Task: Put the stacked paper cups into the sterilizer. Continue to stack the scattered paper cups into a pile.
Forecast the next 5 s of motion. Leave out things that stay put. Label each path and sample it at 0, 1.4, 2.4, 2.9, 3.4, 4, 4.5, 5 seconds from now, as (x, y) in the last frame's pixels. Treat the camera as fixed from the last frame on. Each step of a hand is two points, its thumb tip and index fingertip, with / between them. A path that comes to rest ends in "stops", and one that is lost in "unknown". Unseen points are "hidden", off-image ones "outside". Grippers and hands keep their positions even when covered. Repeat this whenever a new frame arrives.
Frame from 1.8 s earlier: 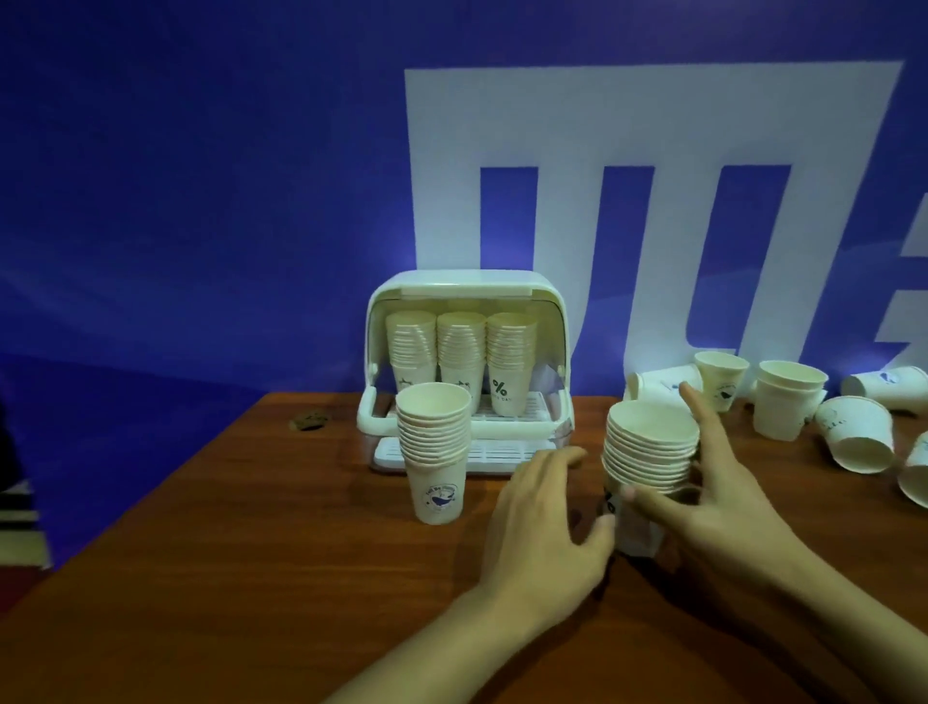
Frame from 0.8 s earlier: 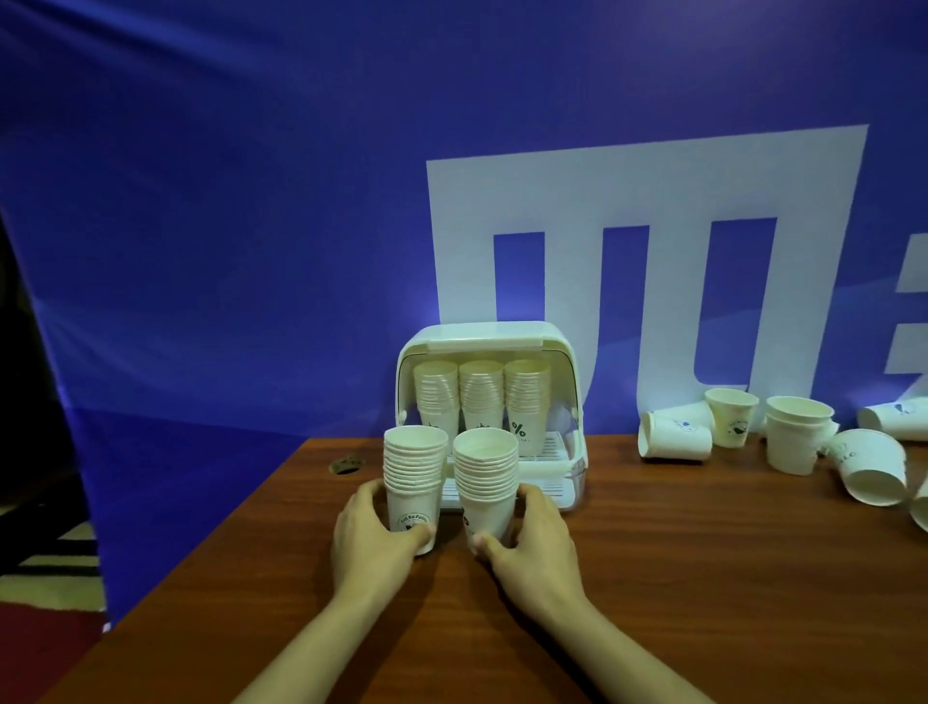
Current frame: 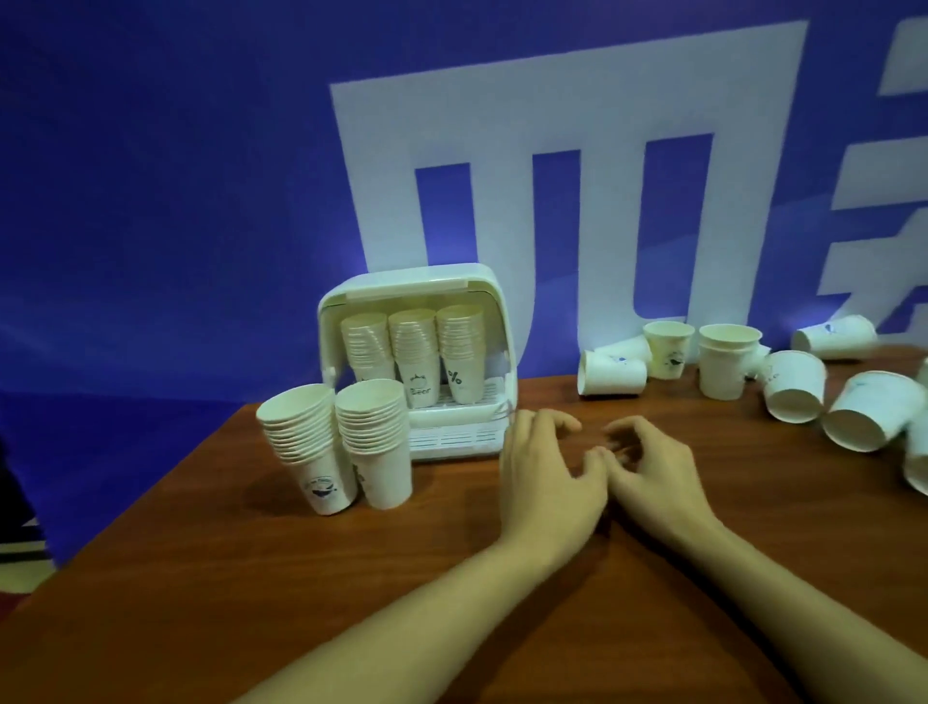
paper cup with whale logo: (612, 375) (539, 460) (541, 455) (551, 467) (565, 481) (602, 472) (603, 472) (606, 465)
paper cup with whale logo: (625, 351) (625, 351) (623, 346) (589, 392) (568, 432) (605, 428) stops
white paper cup with blue print: (918, 450) (918, 450) (918, 450) (918, 450) (918, 450) (918, 450) (870, 440) (640, 371)
paper cup with rabbit drawing: (873, 409) (873, 409) (873, 409) (873, 409) (873, 409) (863, 407) (808, 416) (808, 416)
left hand: (588, 449)/(579, 430) (572, 488)/(499, 415) (575, 480)/(531, 442) (590, 487)/(548, 439) (607, 494)/(571, 436) (637, 488)/(592, 433) (632, 488)/(590, 432) (637, 487)/(597, 431)
right hand: (594, 449)/(601, 434) (538, 516)/(537, 443) (636, 357)/(652, 345) (615, 368)/(605, 360) (572, 445)/(560, 438) (769, 447)/(813, 425) (832, 465)/outside (653, 399)/(698, 316)

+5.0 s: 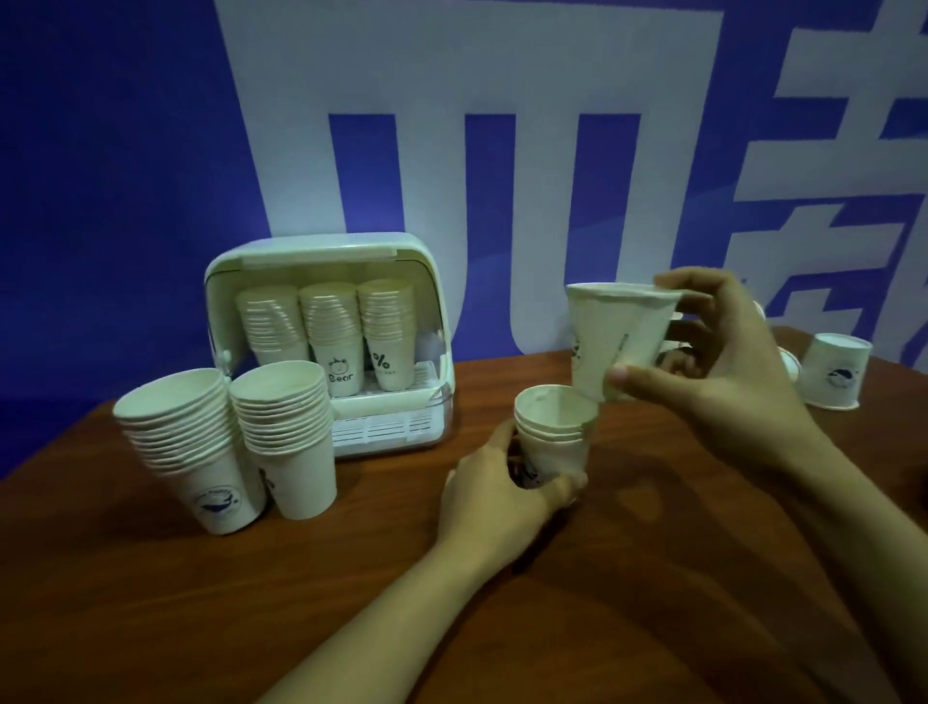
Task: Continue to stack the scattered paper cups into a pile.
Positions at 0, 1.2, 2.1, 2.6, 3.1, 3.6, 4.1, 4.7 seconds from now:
paper cup with whale logo: (554, 450) (556, 455) (568, 464) (567, 464) (563, 464) (562, 460) (560, 456) (569, 466)
white paper cup with blue print: (616, 338) (556, 407) (570, 410) hidden hidden hidden hidden hidden
wide white paper cup: outside outside (926, 450) (583, 368) (559, 409) (558, 396) (557, 393) hidden
paper cup with rabbit drawing: (767, 384) (767, 384) (767, 384) (767, 384) (767, 384) (756, 375) (735, 385) (581, 368)
left hand: (591, 471)/(540, 413) (594, 476)/(551, 418) (613, 479)/(551, 416) (601, 481)/(564, 437) (601, 483)/(559, 428) (605, 461)/(547, 418) (603, 465)/(547, 417) (604, 485)/(557, 425)
right hand: (612, 374)/(655, 283) (584, 382)/(573, 363) (851, 452)/outside (570, 314)/(574, 279) (562, 361)/(538, 369) (702, 411)/(742, 358) (703, 410)/(768, 394) (570, 407)/(571, 362)

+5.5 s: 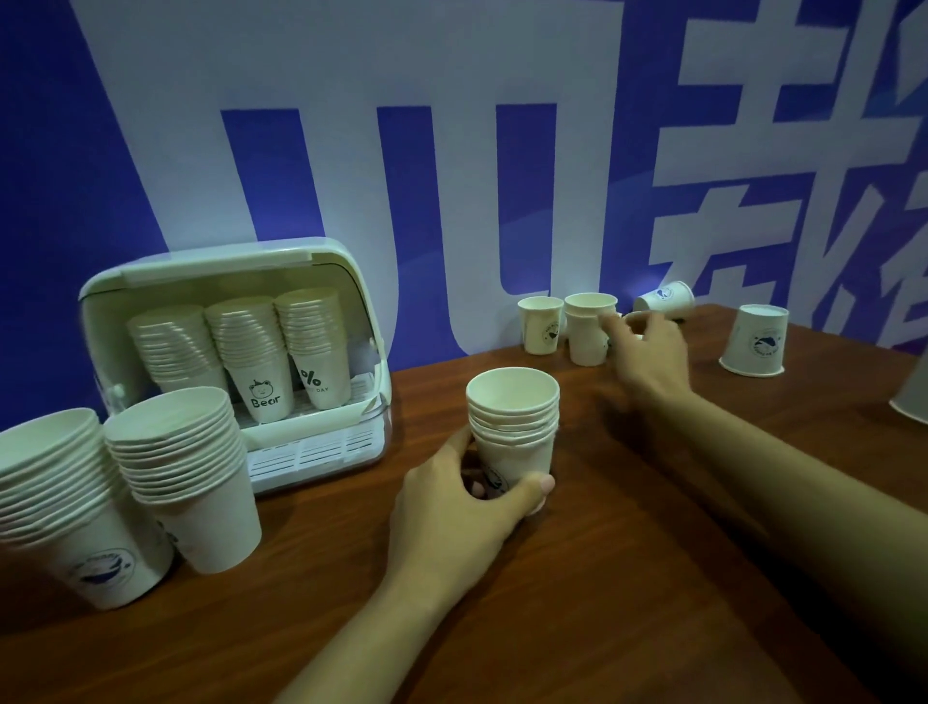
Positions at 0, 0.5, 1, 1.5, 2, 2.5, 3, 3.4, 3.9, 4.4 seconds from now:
paper cup with smiley face: (635, 325) (640, 317) (500, 354) (507, 388) (516, 387) (519, 386) hidden hidden hidden hidden
two nested paper cups: (589, 328) (589, 328) (589, 328) (589, 328) (575, 320) (549, 293) (491, 363) (504, 379) (515, 374) (509, 371)
right hand: (600, 310)/(615, 323) (621, 323)/(645, 351) (508, 399)/(522, 356) (522, 374)/(514, 359) (564, 335)/(576, 301) (548, 294)/(558, 282) (500, 375)/(499, 337) (517, 379)/(508, 341) (536, 328)/(542, 306) (548, 309)/(554, 305)

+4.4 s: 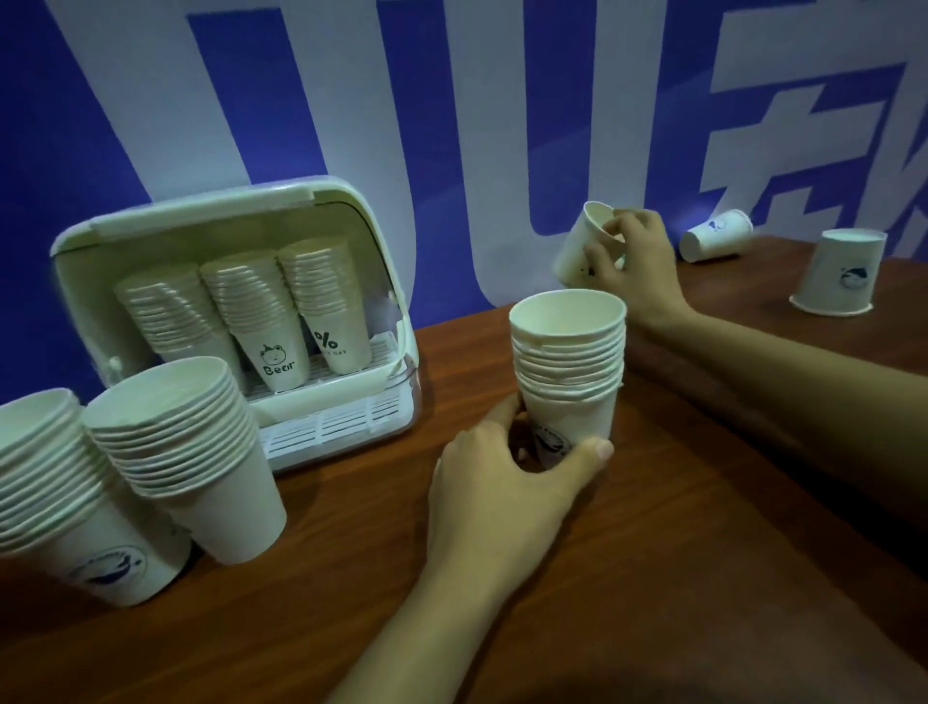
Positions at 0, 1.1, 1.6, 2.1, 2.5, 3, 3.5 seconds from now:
paper cup with whale logo: (568, 421) (586, 428) (561, 418) stops
cream paper cup with dark logo: (587, 245) (567, 319) (554, 315) (554, 313) hidden hidden hidden
paper cup with green print: (668, 256) (668, 256) (639, 260) (615, 247) (578, 192) (562, 246) (551, 298)
left hand: (612, 440)/(550, 385) (628, 449)/(568, 396) (605, 440)/(531, 403) (620, 506)/(566, 434) (592, 429)/(542, 406) (575, 427)/(518, 383) (600, 427)/(520, 360)
right hand: (595, 245)/(601, 240) (599, 290)/(554, 278) (646, 290)/(664, 236) (593, 258)/(627, 234) (568, 196)/(570, 166) (544, 270)/(567, 229) (583, 273)/(556, 258)

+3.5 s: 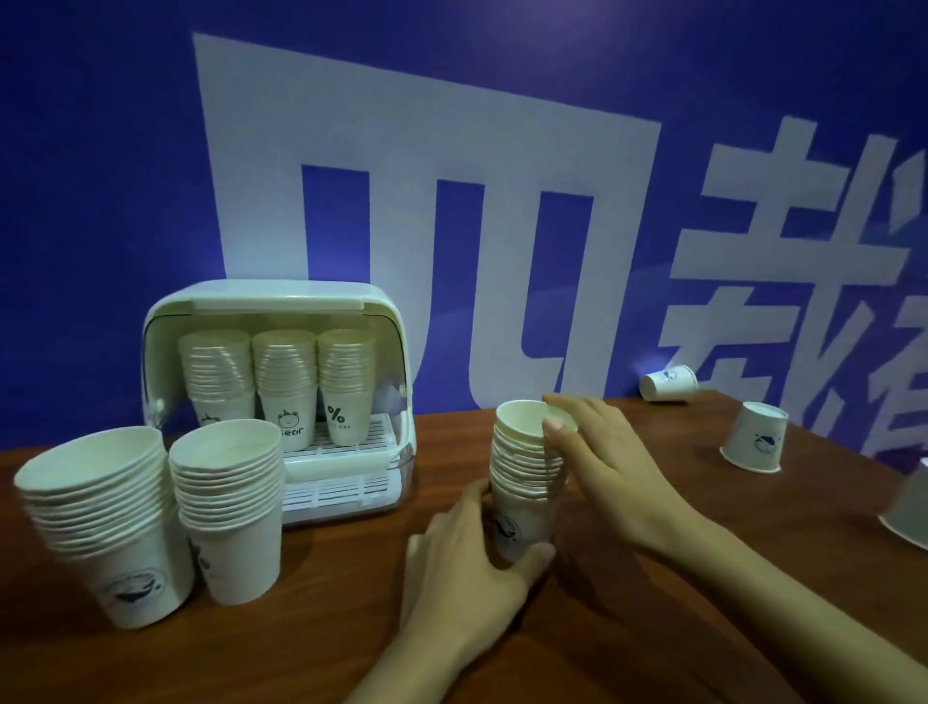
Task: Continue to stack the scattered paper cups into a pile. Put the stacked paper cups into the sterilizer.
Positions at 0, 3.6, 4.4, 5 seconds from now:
paper cup with whale logo: (668, 383) (202, 368) hidden hidden
paper cup with whale logo: (755, 437) (643, 530) (382, 564) outside
left hand: (552, 533)/(497, 466) (270, 411)/(160, 360) (260, 597)/(268, 443) (82, 362)/(5, 318)
right hand: (554, 416)/(537, 394) (632, 565)/(656, 502) (366, 611)/(423, 472) (274, 599)/(332, 458)

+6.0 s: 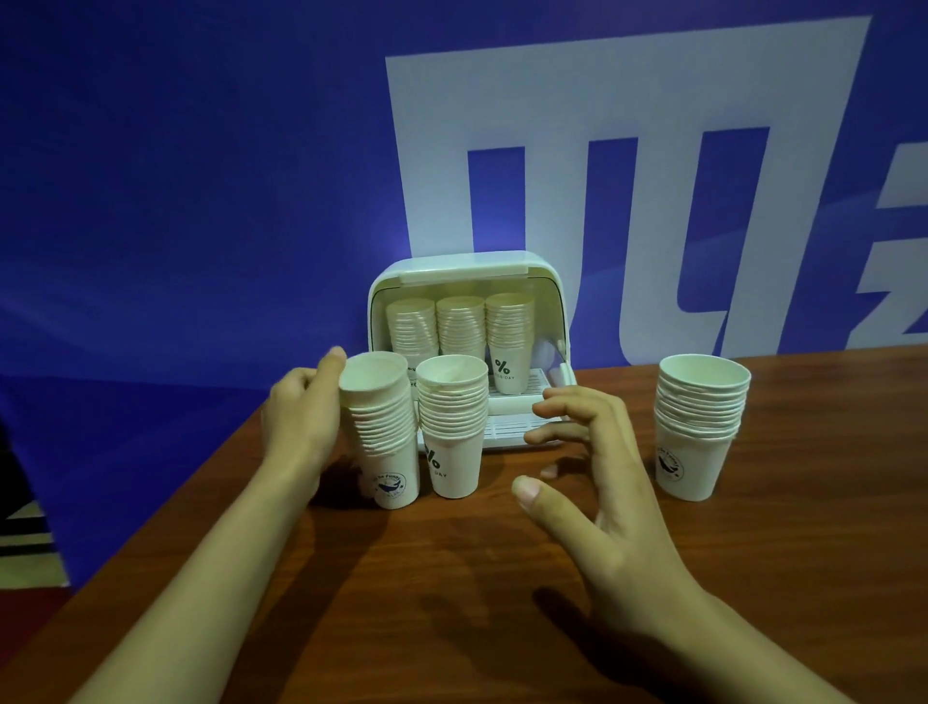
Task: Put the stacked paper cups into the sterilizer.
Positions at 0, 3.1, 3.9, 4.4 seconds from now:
stack of paper cups with whale logo: (384, 440) (420, 434) (430, 430) (414, 337)
stack of paper cups with percent logo: (452, 425) (452, 425) (452, 425) (495, 407)
paper cup with percent logo: hidden (408, 358) (429, 383) (408, 300)
left hand: (328, 345)/(339, 384) (477, 458)/(420, 409) (470, 441)/(416, 401) (447, 349)/(394, 339)
right hand: (524, 481)/(534, 399) (409, 353)/(435, 302) (462, 400)/(466, 349) (460, 464)/(514, 375)

